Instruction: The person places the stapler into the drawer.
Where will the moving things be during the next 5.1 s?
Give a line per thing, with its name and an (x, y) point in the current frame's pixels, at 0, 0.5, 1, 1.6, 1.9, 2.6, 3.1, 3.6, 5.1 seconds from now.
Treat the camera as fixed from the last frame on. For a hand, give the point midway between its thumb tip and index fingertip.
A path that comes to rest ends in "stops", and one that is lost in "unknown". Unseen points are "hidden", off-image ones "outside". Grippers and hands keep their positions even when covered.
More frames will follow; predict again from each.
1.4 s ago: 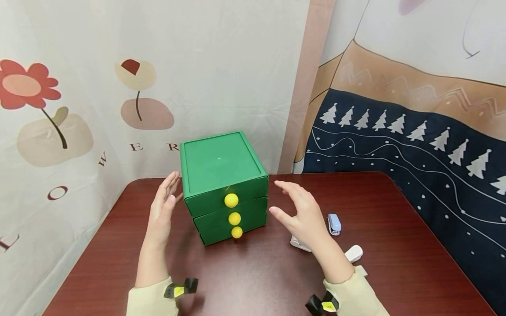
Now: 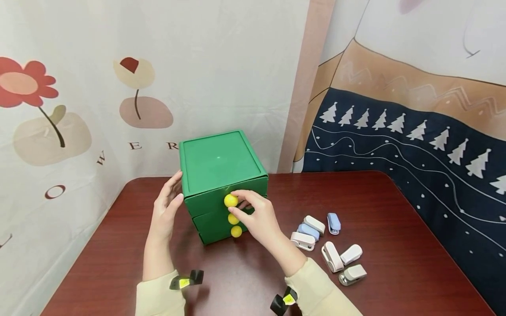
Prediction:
green drawer with yellow knob: (228, 197) (231, 211) (236, 226) (238, 235) stops
pale pink mini stapler: (303, 241) (303, 241) (303, 241) (303, 241) (303, 241) (303, 241) (303, 241) (302, 242) (309, 222)
right hand: (222, 204) (227, 220) (233, 239) (239, 249) (260, 251) (301, 233) (302, 239) (301, 244) (309, 223)

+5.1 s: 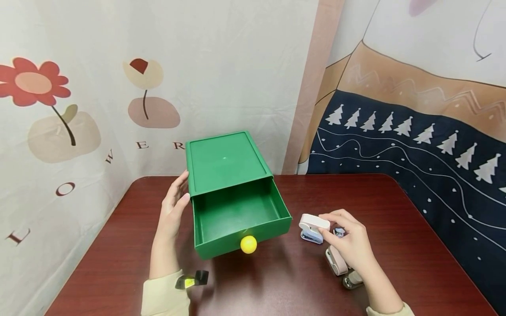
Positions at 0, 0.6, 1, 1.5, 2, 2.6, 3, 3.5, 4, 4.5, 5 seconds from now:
pale pink mini stapler: (314, 224) (310, 201) (292, 192) (269, 194) (261, 199) (265, 213) (269, 218) stops
right hand: (314, 224) (312, 203) (293, 194) (270, 195) (261, 199) (260, 205) (283, 193) (302, 205) (305, 219) (306, 222) (307, 216)

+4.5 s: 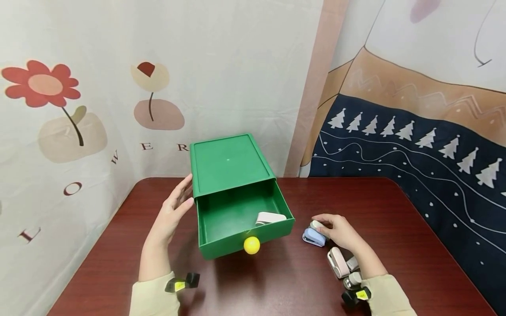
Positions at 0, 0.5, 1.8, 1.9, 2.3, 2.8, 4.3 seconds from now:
off-white mini stapler: (319, 226) (319, 223) (293, 185) (286, 186) (265, 192) (264, 200) (261, 204)
right hand: (308, 224) (309, 218) (287, 181) (280, 182) (258, 189) (253, 197) (299, 217)

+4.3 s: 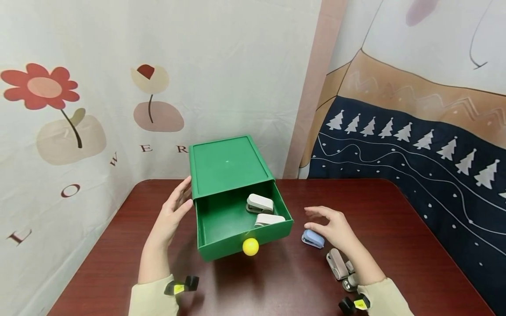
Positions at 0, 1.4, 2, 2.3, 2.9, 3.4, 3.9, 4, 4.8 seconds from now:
light blue mini stapler: (313, 239) (313, 239) (316, 230) (317, 220) (311, 198) (287, 188) (254, 195) (249, 196) (237, 215)
right hand: (298, 218) (302, 236) (305, 227) (306, 217) (302, 196) (278, 187) (244, 195) (237, 196) (225, 216)

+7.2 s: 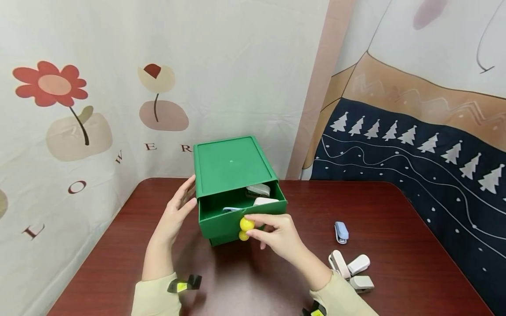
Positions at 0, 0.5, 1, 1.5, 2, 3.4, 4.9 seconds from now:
green drawer with yellow knob: (243, 219) (239, 201) stops
green drawer with yellow knob: hidden (239, 219) (239, 219) (239, 219) (239, 218) (249, 256) (250, 256)
right hand: (240, 229) (233, 205) (240, 207) (244, 220) (236, 222) (248, 268) (325, 225)

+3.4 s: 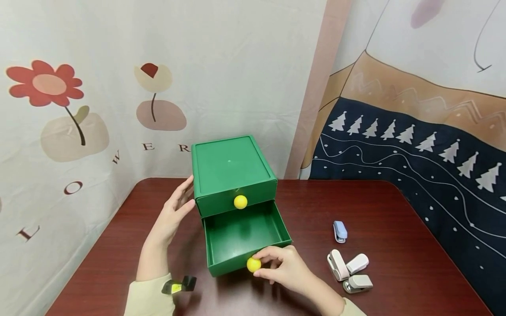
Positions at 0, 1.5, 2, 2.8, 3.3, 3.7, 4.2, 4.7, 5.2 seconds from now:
light blue mini stapler: (340, 231) (340, 231) (340, 231) (340, 231) (336, 234) (335, 233) (335, 228) (321, 218) (297, 217)
right hand: (247, 269) (324, 225) (334, 225) (333, 230) (330, 234) (326, 235) (325, 227) (312, 218) (288, 218)

